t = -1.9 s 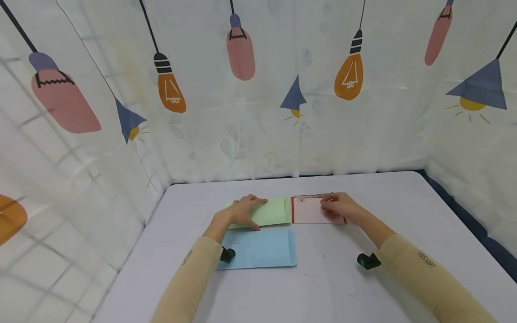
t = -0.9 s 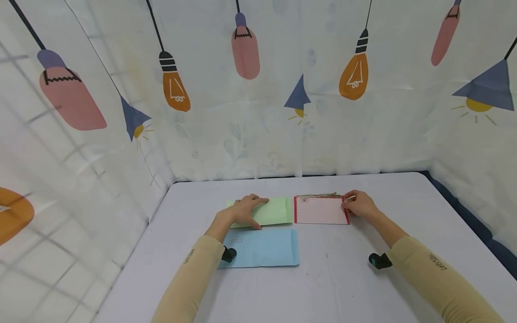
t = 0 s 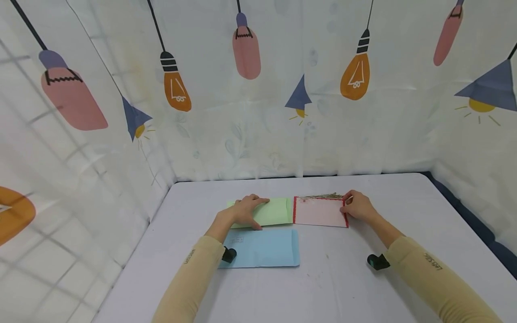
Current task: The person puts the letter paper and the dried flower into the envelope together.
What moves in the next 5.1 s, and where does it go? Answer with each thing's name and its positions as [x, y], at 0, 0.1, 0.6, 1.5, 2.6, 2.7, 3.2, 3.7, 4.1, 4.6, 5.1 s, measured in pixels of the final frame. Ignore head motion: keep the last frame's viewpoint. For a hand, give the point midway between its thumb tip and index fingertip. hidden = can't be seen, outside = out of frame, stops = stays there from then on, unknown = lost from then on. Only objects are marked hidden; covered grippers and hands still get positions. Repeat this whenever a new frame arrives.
pink letter paper with red border: [321, 212] [320, 212] [320, 212] [323, 207] [313, 211] [313, 211] [312, 211] [312, 209] [312, 210] [308, 210] [304, 210]
right hand: [337, 207] [337, 207] [337, 205] [341, 199] [330, 202] [330, 202] [329, 202] [330, 201] [329, 201] [325, 199] [320, 200]

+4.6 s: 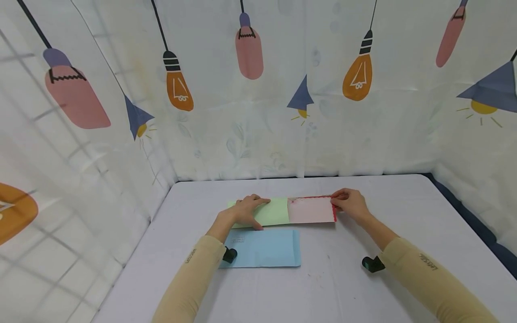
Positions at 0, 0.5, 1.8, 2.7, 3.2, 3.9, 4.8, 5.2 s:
pink letter paper with red border: [309, 210] [305, 210] [297, 210] [294, 211] [292, 211] [291, 211] hidden hidden
right hand: [326, 200] [321, 201] [305, 204] [298, 205] [292, 206] [288, 206] [286, 206] [306, 203]

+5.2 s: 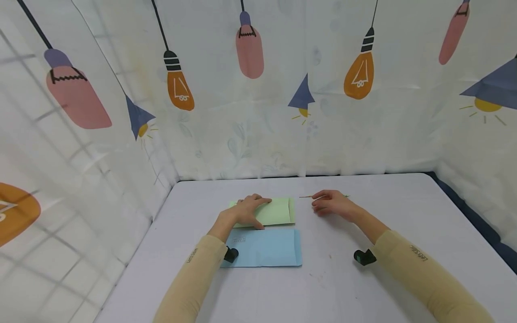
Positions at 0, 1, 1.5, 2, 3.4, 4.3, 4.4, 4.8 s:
dried flower sprig: [311, 196] [325, 195] [323, 194] [323, 195] [310, 205] [297, 208] [296, 209] [291, 212]
right hand: [307, 203] [341, 194] [339, 198] [340, 199] [329, 207] [314, 213] [312, 213] [306, 213]

